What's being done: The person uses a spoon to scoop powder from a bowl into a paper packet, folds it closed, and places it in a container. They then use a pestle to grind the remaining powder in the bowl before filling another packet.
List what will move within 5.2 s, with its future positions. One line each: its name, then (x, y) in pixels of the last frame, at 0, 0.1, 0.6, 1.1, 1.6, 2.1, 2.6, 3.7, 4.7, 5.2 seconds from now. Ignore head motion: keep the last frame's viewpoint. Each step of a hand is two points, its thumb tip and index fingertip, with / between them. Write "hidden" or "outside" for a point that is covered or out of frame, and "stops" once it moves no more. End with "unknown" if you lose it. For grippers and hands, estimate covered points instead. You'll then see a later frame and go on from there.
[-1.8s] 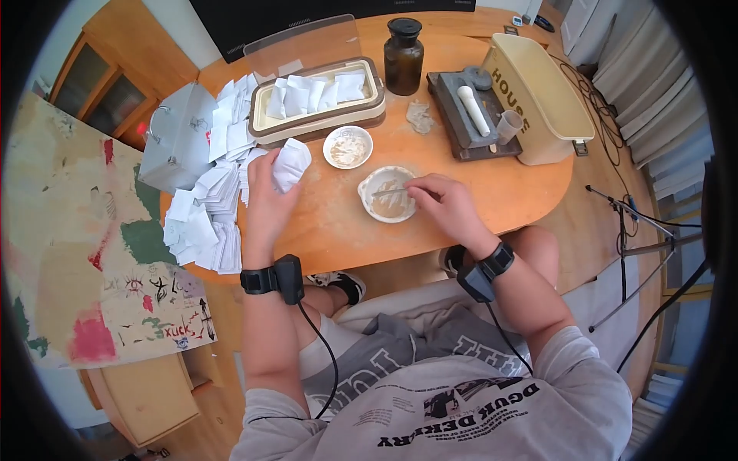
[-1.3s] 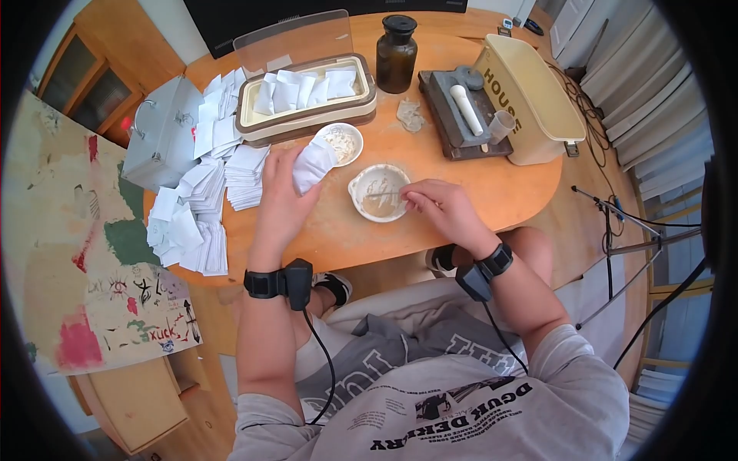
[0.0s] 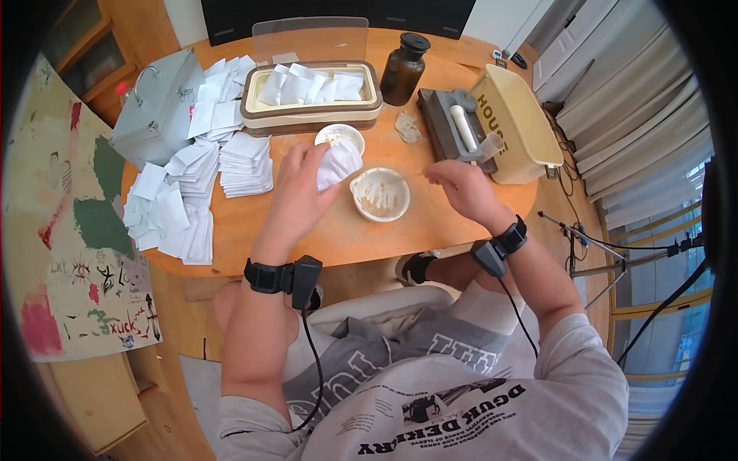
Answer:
white paper packet: (338, 164) (338, 164) (340, 167) (341, 169) (345, 172) (354, 178) (349, 176) (351, 175) (340, 167) (353, 174)
small metal spoon: (413, 175) (411, 176) (408, 201) (407, 198) (397, 209) (413, 177) (406, 197) (419, 168) (400, 203) (417, 169)
right hand: (442, 176)/(429, 169) (442, 178)/(427, 172) (438, 201)/(422, 194) (434, 204)/(420, 200) (420, 207)/(408, 211) (439, 181)/(425, 181) (431, 209)/(421, 197) (445, 187)/(439, 175) (413, 201)/(406, 205) (437, 174)/(425, 174)

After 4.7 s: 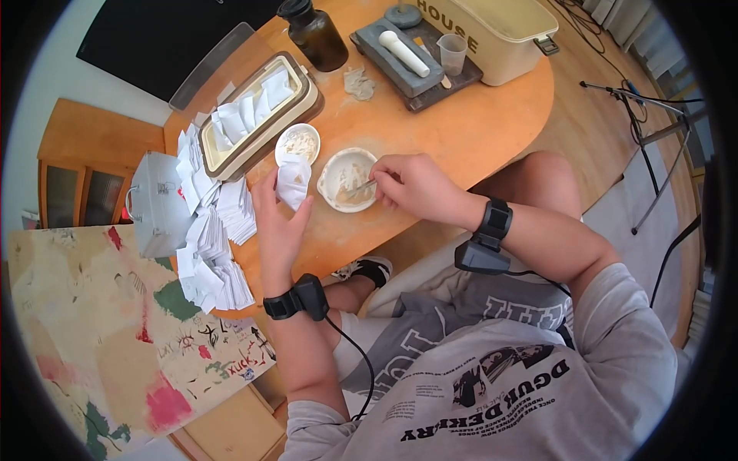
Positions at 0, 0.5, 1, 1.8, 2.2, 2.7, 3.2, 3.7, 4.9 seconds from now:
white paper packet: (293, 181) (306, 181) (298, 183) (307, 184) (298, 183) (305, 185) (317, 186) (297, 186) (300, 187)
small metal spoon: (364, 186) (354, 146) (363, 175) (372, 152) (357, 154) (365, 189) (337, 175) (359, 172) (368, 173)
left hand: (308, 200)/(278, 169) (318, 203)/(288, 168) (312, 203)/(282, 170) (320, 206)/(288, 169) (311, 203)/(280, 170) (318, 206)/(286, 170) (328, 208)/(296, 168) (309, 205)/(277, 172) (311, 206)/(281, 173)
right hand: (376, 176)/(374, 182) (378, 137)/(369, 143) (382, 169)/(379, 164) (388, 147)/(382, 148) (378, 162)/(372, 154) (386, 176)/(380, 180) (370, 170)/(362, 161) (377, 173)/(375, 167) (392, 173)/(386, 167)

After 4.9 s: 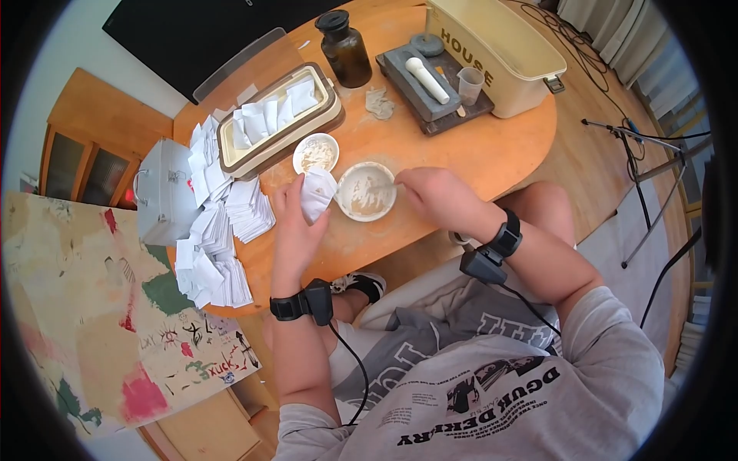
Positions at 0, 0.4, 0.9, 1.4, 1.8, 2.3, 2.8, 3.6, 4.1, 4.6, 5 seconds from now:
white paper packet: (317, 192) (321, 193) (322, 194) (321, 195) (328, 194) (318, 192) (325, 193) (319, 193) (332, 194) (273, 188) (284, 185)
small metal spoon: (385, 186) (383, 191) (373, 198) (380, 180) (365, 168) (378, 200) (375, 172) (378, 198) (360, 181) (384, 177) (376, 194)
left hand: (325, 212)/(301, 176) (327, 213)/(305, 176) (328, 213)/(306, 176) (328, 214)/(304, 177) (332, 215)/(310, 176) (325, 213)/(301, 176) (333, 215)/(310, 177) (327, 213)/(301, 177) (341, 215)/(317, 174) (299, 197)/(260, 172) (309, 202)/(270, 172)
right hand: (408, 188)/(402, 182) (406, 187)/(401, 186) (395, 189)/(392, 192) (403, 174)/(392, 178) (393, 179)/(383, 167) (401, 194)/(395, 194) (404, 170)/(392, 174) (401, 191)/(389, 195) (398, 179)/(385, 172) (407, 180)/(401, 173) (401, 192)/(394, 187)

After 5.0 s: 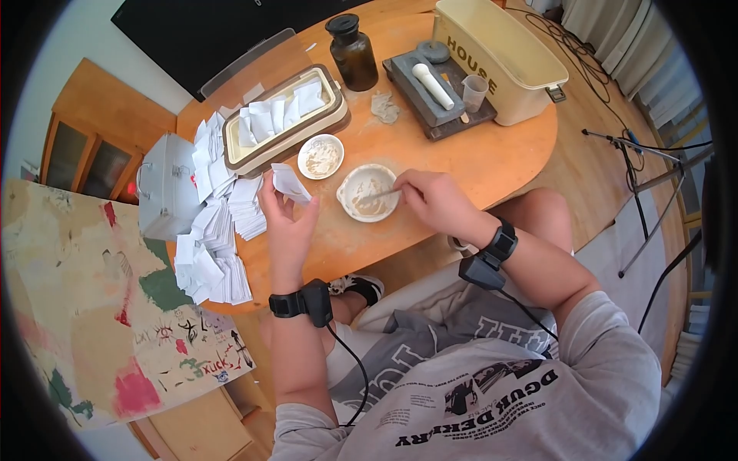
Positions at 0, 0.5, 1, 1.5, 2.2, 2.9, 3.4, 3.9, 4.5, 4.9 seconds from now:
white paper packet: (289, 183) (297, 184) (307, 185) (327, 193) (323, 193) (325, 192) (338, 194) (322, 192) stops
small metal spoon: (381, 195) (392, 182) (384, 201) (390, 176) (377, 206) (378, 200) (367, 173) (375, 190) (384, 192) (384, 205)
left hand: (314, 201)/(276, 170) (320, 202)/(284, 170) (326, 204)/(293, 168) (333, 214)/(309, 173) (330, 213)/(304, 174) (334, 213)/(308, 173) (342, 216)/(318, 175) (330, 212)/(304, 175) stops
right hand: (404, 194)/(398, 189) (411, 186)/(404, 179) (405, 192)/(400, 194) (410, 170)/(398, 173) (400, 198)/(392, 193) (402, 192)/(394, 193) (406, 184)/(392, 173) (406, 198)/(391, 188) (408, 193)/(399, 187) (406, 195)/(398, 199)

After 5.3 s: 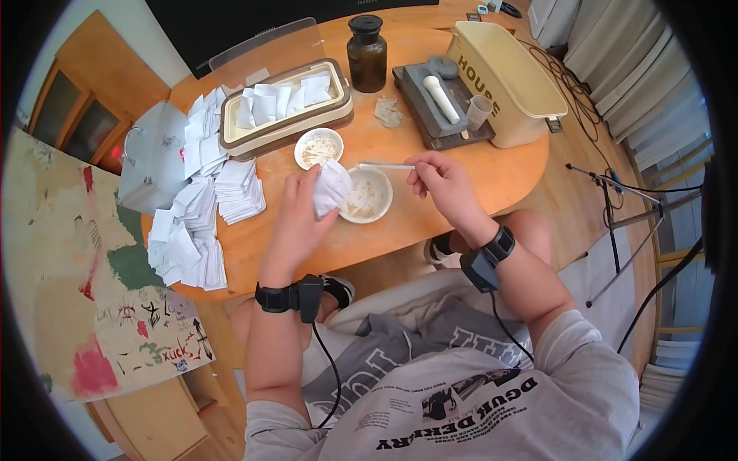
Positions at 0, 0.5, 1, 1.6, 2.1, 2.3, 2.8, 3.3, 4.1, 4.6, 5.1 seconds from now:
small metal spoon: (387, 166) (381, 187) (371, 200) (384, 188) (378, 206) (377, 203) (362, 171) (381, 206) (382, 194) (380, 205) (384, 179)
left hand: (334, 212)/(317, 166) (324, 205)/(303, 161) (326, 206)/(305, 162) (325, 207)/(305, 163) (327, 208)/(308, 164) (327, 209)/(309, 165) (332, 209)/(315, 165) (322, 207)/(302, 162) (325, 207)/(306, 163) (326, 207)/(306, 163) (329, 208)/(312, 165)
right hand: (414, 168)/(401, 169) (402, 191)/(396, 182) (403, 202)/(390, 193) (411, 190)/(400, 184) (405, 199)/(393, 199) (403, 195)/(390, 198) (403, 179)/(390, 165) (407, 201)/(397, 194) (403, 195)/(397, 188) (405, 201)/(395, 199) (411, 179)/(398, 178)

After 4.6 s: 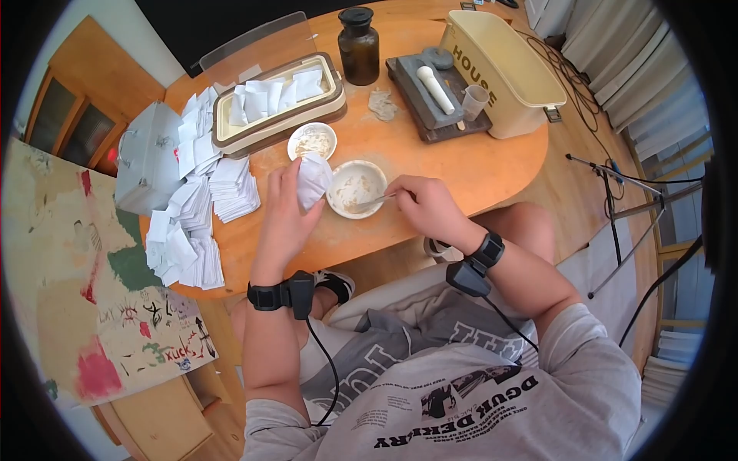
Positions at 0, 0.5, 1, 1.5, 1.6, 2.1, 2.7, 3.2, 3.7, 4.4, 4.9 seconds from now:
small metal spoon: (375, 199) (378, 173) (373, 176) (368, 202) (371, 199) (353, 171) (373, 168) (375, 175) (363, 185) (361, 178) (363, 195)
right hand: (400, 195)/(390, 193) (405, 172)/(392, 172) (402, 187)/(391, 175) (396, 194)/(386, 196) (397, 192)/(386, 195) (391, 181)/(379, 168) (399, 188)/(390, 175) (399, 190)/(390, 181) (391, 197)/(378, 184) (390, 189)/(376, 179) (390, 193)/(376, 185)

